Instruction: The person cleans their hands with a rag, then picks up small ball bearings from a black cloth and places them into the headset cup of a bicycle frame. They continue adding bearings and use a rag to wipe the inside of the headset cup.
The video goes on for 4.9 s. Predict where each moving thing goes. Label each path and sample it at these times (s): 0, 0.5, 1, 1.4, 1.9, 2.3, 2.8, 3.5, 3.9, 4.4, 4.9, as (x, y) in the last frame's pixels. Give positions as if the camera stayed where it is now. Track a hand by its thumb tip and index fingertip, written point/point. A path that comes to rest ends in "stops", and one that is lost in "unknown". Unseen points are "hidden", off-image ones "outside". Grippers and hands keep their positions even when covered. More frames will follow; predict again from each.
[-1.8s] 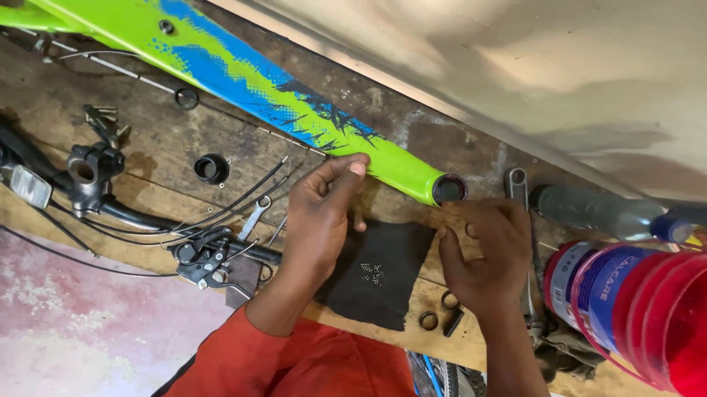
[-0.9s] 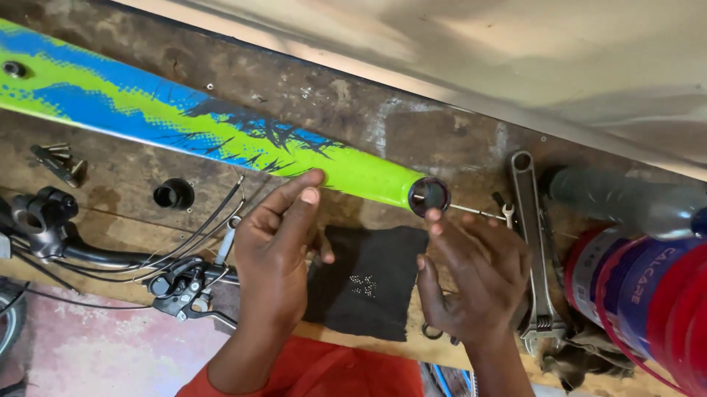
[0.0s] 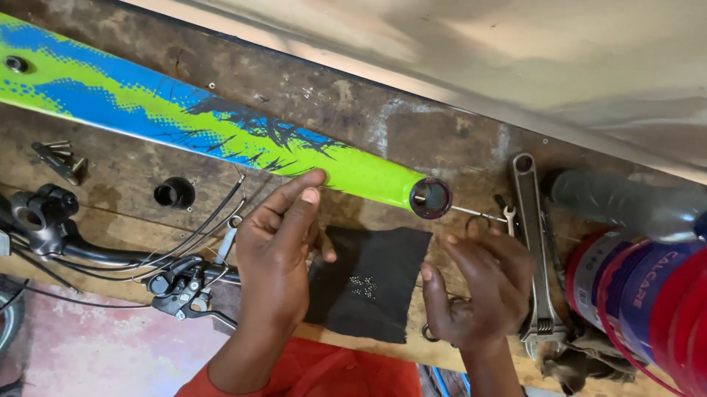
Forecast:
small handful of steel ball bearings: hidden hidden (381, 329) (370, 330) (357, 330) (348, 330) (359, 341) hidden hidden (445, 242) (422, 208)
left hand: (312, 194)/(322, 172) (328, 231)/(351, 204) (344, 292)/(411, 279) (379, 345)/(411, 290) (375, 324)/(409, 258) (350, 288)/(408, 254) (333, 267)/(420, 256) (332, 291)/(401, 266) (331, 264)/(391, 252) (314, 250)/(362, 240) (294, 248)/(338, 236)
right hand: (430, 261)/(445, 240) (442, 300)/(468, 262) outside outside (405, 392)/outside (395, 378)/(420, 381) (369, 359)/(383, 353) (361, 341)/(360, 318) (363, 322)/(371, 303) (457, 246)/(487, 234) (436, 221)/(425, 217)

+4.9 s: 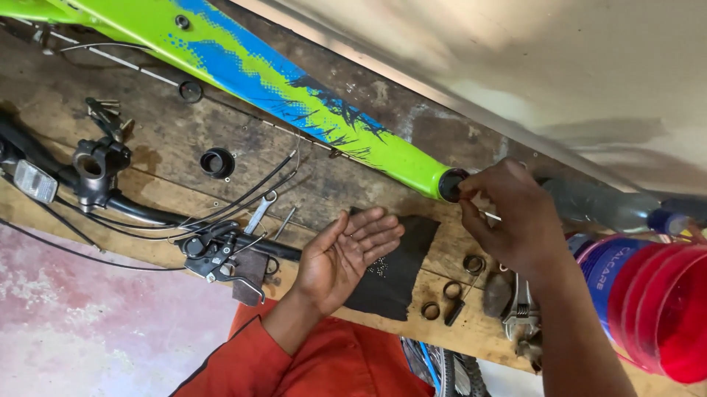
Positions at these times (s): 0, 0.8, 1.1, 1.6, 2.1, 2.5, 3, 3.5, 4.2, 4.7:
left hand: (343, 216)/(382, 209) (344, 220)/(384, 215) (346, 221)/(388, 222) (350, 226)/(390, 227) (348, 224)/(388, 226) (358, 215)/(399, 208) (378, 197)/(434, 193) (387, 210)/(430, 194) (390, 231)/(409, 213) (391, 226)/(418, 208)
right hand: (469, 200)/(463, 195) (464, 201)/(461, 198) (477, 203)/(463, 199) (482, 211)/(468, 208) (477, 228)/(473, 188) (474, 227)/(486, 201) (422, 247)/(433, 230) (408, 234)/(420, 221) (400, 257)/(405, 240) (421, 252)/(431, 244)

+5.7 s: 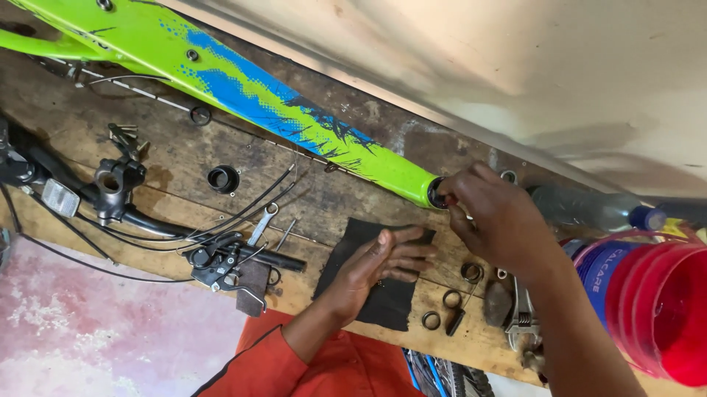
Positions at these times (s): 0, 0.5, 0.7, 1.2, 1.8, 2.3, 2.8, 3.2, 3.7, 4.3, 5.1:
dark olive rag: (564, 354) (564, 354) (564, 354) (564, 354) (564, 354) (564, 354) (564, 354) (576, 358) outside (517, 360) (562, 383)
left hand: (382, 231)/(423, 228) (369, 237)/(414, 240) (363, 236)/(408, 237) (359, 240)/(353, 223) (361, 258)/(362, 239) (368, 267)/(366, 248) (450, 302)/(454, 284) (493, 340)/(496, 327) outside (548, 321)/(540, 311) (541, 373)/(543, 351)
right hand: (455, 206)/(456, 204) (455, 213)/(439, 204) (475, 214)/(462, 192) (418, 271)/(426, 251) (414, 257)/(417, 259) (417, 263)/(420, 259) (534, 335)/(537, 338) (602, 361)/(618, 366) unknown

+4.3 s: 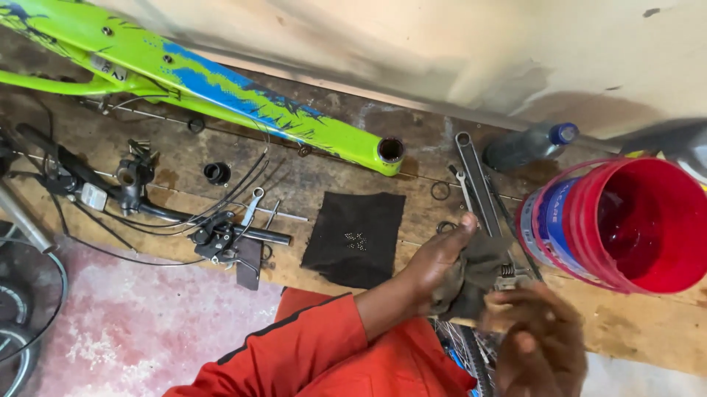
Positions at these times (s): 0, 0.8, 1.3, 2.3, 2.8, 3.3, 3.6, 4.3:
dark olive rag: (473, 276) (532, 304) (451, 103) (415, 113) stops
left hand: (471, 216)/(487, 229) (470, 260)/(478, 249) (373, 188)/(368, 172) (338, 161)/(329, 122) (325, 165)/(321, 124) stops
right hand: (511, 334)/(524, 297) (545, 285)/(543, 281) (432, 106)/(449, 82) (401, 134)/(383, 135) (408, 147)/(387, 151) (410, 147)/(395, 150) stops

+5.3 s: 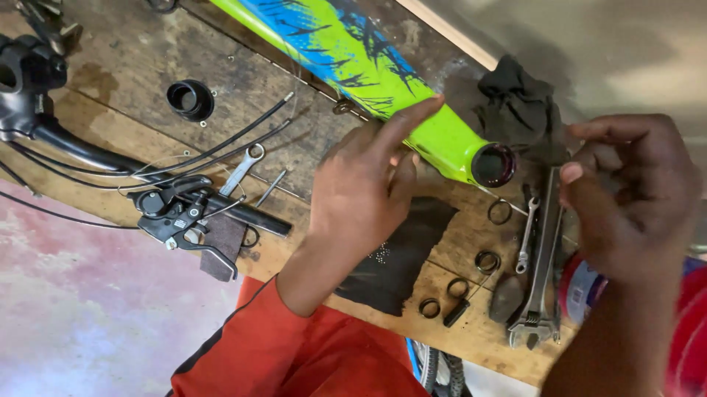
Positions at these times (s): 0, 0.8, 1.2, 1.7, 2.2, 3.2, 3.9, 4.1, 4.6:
green and blue bicycle frame: (309, 28) outside outside outside (291, 8) (299, 21) outside (246, 3) (295, 15)
small handful of steel ball bearings: (500, 179) (500, 183) (497, 182) (493, 188) (495, 196) (493, 206) (502, 180) (497, 185) hidden
left hand: (405, 158)/(434, 103) (315, 89)/(283, 69) (392, 67)/(306, 32) (406, 84)/(303, 50) (411, 94)/(315, 53) (400, 100)/(335, 60) (390, 73)/(296, 57) (373, 79)/(295, 67) (398, 60)/(330, 28)
right hand: (570, 158)/(582, 139) (503, 193)/(558, 139) (491, 198)/(546, 149) (487, 203)/(553, 162) (494, 211)/(552, 172) (495, 220)/(541, 180) (533, 213)/(549, 164) (526, 199)/(535, 159) (496, 227)/(479, 176)

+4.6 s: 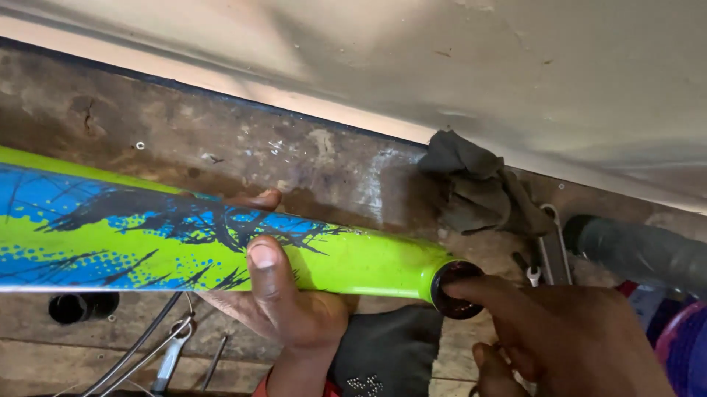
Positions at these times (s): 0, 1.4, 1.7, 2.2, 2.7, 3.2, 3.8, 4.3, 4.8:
green and blue bicycle frame: (99, 237) (56, 223) (60, 219) (59, 214) (61, 209) (48, 211) (34, 209) (33, 214) (36, 221)
left hand: (266, 242)/(186, 203) (353, 243)/(275, 240) (356, 240)/(281, 242) (337, 230)/(279, 241) (360, 232)/(280, 236) (349, 233)/(278, 241) (276, 241)/(172, 242) (272, 246)/(172, 238) (292, 244)/(224, 241)
right hand: (497, 353)/(453, 290) (488, 366)/(453, 315) (495, 374)/(454, 316) (501, 362)/(468, 318) (476, 360)/(439, 312) (484, 362)/(454, 320) (465, 363)/(447, 322) (454, 363)/(441, 320) (452, 361)/(430, 315)

